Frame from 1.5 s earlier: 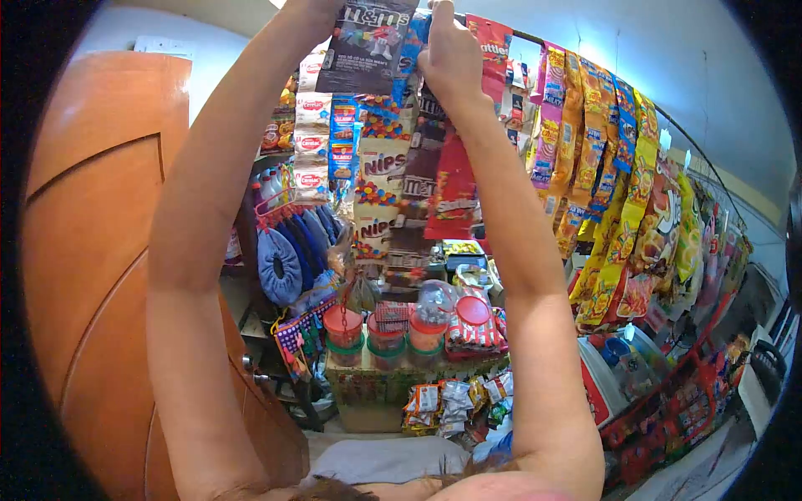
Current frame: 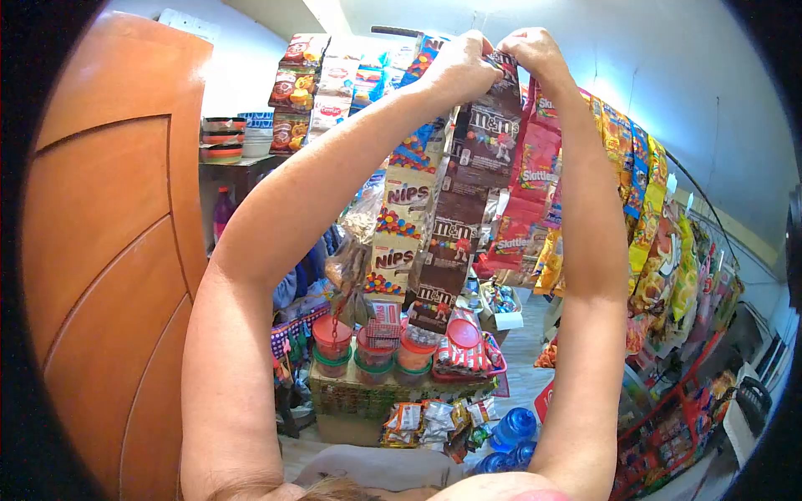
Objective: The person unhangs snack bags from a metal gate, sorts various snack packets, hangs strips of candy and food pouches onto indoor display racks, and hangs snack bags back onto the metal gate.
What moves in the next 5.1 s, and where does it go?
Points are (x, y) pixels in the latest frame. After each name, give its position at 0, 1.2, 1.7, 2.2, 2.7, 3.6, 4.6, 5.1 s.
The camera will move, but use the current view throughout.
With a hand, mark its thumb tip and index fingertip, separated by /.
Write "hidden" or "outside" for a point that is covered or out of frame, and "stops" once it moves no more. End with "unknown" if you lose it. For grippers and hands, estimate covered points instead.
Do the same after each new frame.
short brown M&M's strip: (489, 125) (485, 121) (491, 81) (483, 141) stops
red Skittles strip: (533, 182) (602, 129) (550, 184) (564, 190) (530, 177) stops
blue Nips strip: (422, 75) (422, 75) (422, 75) (422, 75) (422, 75) (380, 101) (398, 106) (390, 101)
blue Nips strip: (637, 169) (637, 169) (637, 169) (637, 169) (624, 168) (612, 95) (460, 12) (466, 34)
left hand: (504, 74)/(482, 52) (475, 132)/(479, 91) (492, 142)/(506, 109) (554, 80)/(565, 56) (489, 64)/(508, 55) (406, 50)/(378, 20) (428, 84)/(414, 43) (414, 74)/(400, 33)
right hand: (496, 44)/(496, 44) (604, 11)/(606, 2) (550, 150)/(572, 120) (567, 82)/(582, 58) (618, 130)/(638, 133) (615, 59)/(623, 59) outside outside

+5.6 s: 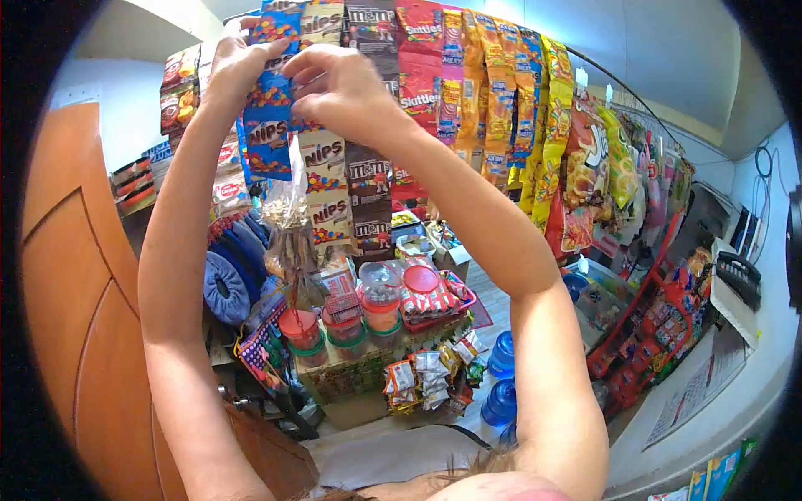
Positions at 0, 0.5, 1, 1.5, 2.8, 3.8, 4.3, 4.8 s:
blue Nips strip: (528, 100) (530, 78) (562, 83) (509, 3) (273, 108) (273, 109) (252, 118) (247, 125)
blue Nips strip: hidden hidden hidden (496, 61) (496, 61) (564, 66) (491, 12) (276, 107)
left hand: (285, 40)/(264, 26) (290, 44)/(256, 23) (288, 47)/(260, 22) (282, 48)/(250, 25) (270, 40)/(253, 21) (265, 39)/(258, 15) (258, 41)/(251, 16) (246, 20)/(253, 19)
right hand: (303, 98)/(293, 71) (541, 62)/(544, 52) (542, 32)/(541, 31) outside (398, 3)/outside (553, 18)/(562, 11) outside outside

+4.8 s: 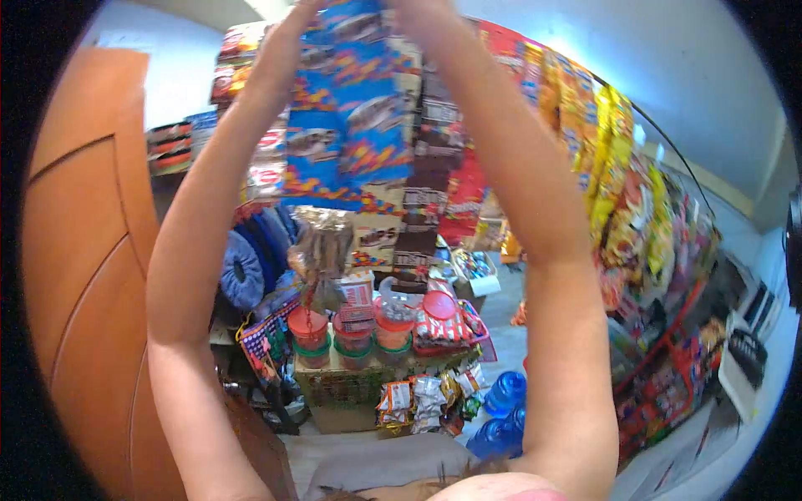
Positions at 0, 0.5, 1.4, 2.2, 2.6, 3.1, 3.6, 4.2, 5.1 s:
long brown M&M's strip: (432, 169) (432, 169) (432, 169) (432, 152) (441, 172) (447, 173) stops
short brown M&M's strip: (441, 113) (441, 113) (441, 113) (444, 109) (462, 120) (498, 125) stops
cream Nips strip: (380, 219) (380, 219) (380, 219) (380, 219) (380, 219) (387, 140) (447, 141) (444, 167) (444, 167)
blue Nips strip: (313, 119) hidden hidden hidden hidden hidden (343, 152) (404, 109) (405, 153)
blue Nips strip: (367, 110) (341, 106) (342, 110) (329, 108) (327, 111) (327, 111) (335, 106) (328, 116) (324, 99)
pink and purple candy strip: (531, 75) (531, 75) (544, 128) (555, 91) stops
orange snack strip: (561, 113) (542, 150) (585, 122) stops
left hand: (328, 3)/(333, 5) (352, 19)/(346, 12) (348, 25)/(339, 13) (350, 26)/(334, 11) (356, 25)/(340, 12) (354, 25)/(343, 10) (357, 29)/(347, 13) (338, 27)/(336, 10) (430, 119)/(442, 63)
right hand: outside (549, 60)/(544, 42) (537, 53)/(536, 32) (429, 24)/(429, 0) (456, 29)/(459, 17) (378, 7)/(372, 1) (449, 20)/(451, 14) (412, 21)/(420, 4) (460, 107)/(476, 74)

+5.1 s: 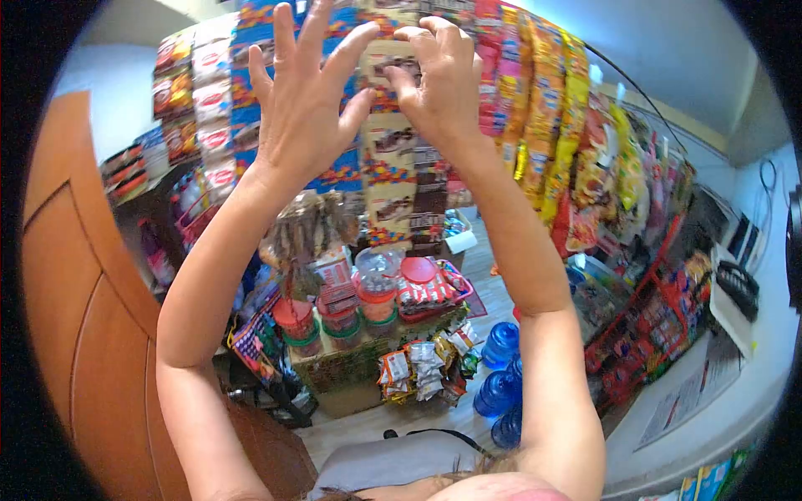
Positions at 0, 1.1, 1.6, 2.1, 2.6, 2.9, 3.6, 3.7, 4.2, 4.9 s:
yellow snack strip: (568, 125) (571, 145) (549, 223) (549, 223) (549, 223) (549, 223) hidden hidden hidden hidden
left hand: (363, 86)/(366, 26) (442, 135)/(460, 97) unknown
right hand: (395, 68)/(407, 32) (591, 67)/(604, 50) unknown

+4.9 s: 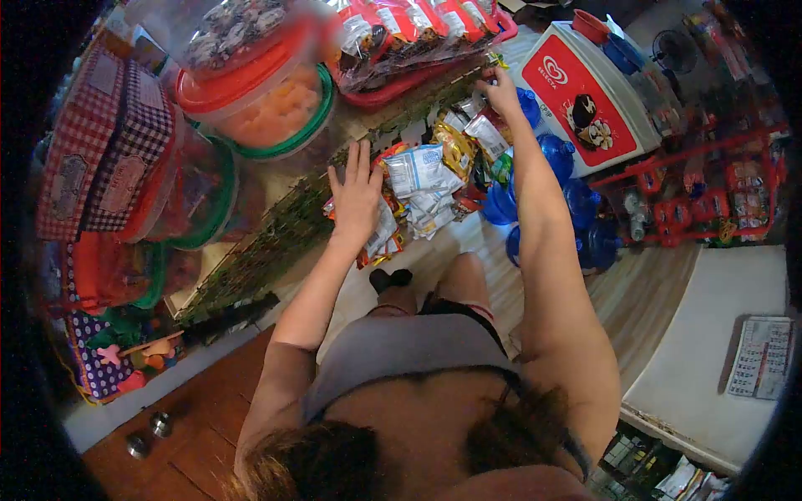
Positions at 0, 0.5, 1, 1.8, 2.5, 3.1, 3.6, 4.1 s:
hanger of assorted snack bags: (489, 150) (489, 150) (499, 152) (552, 242) (602, 291) (596, 343) (594, 378) (602, 397)
left hand: (370, 189)/(376, 170) (402, 210)/(407, 189) (423, 232)/(430, 214) (522, 250)/(537, 216) (616, 302)/(628, 276) (654, 347)/(657, 344) (675, 391)/(688, 394) (692, 426)/(698, 431)
right hand: (476, 82)/(482, 72) (478, 83)/(477, 81) (508, 89)/(505, 89) (614, 196)/(611, 193) (674, 296)/(672, 294) (676, 360)/(672, 361) (674, 411)/(670, 410) (674, 440)/(670, 438)

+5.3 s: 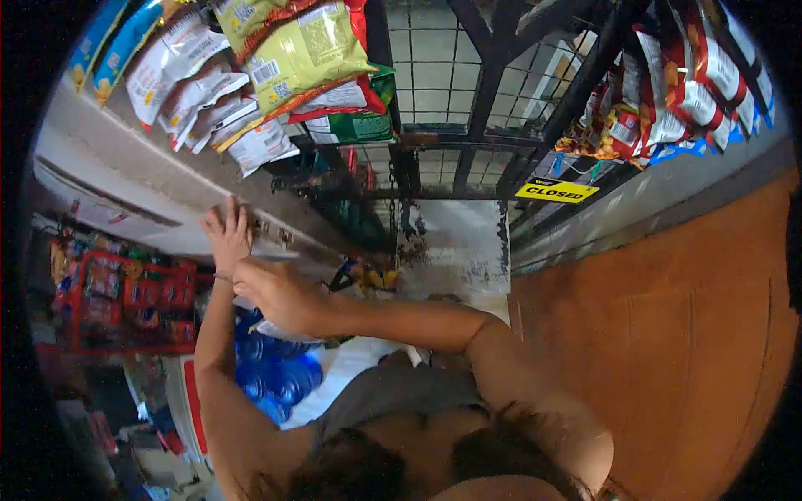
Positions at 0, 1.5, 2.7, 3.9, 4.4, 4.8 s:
hanger of assorted snack bags: (294, 328) hidden hidden outside hidden hidden

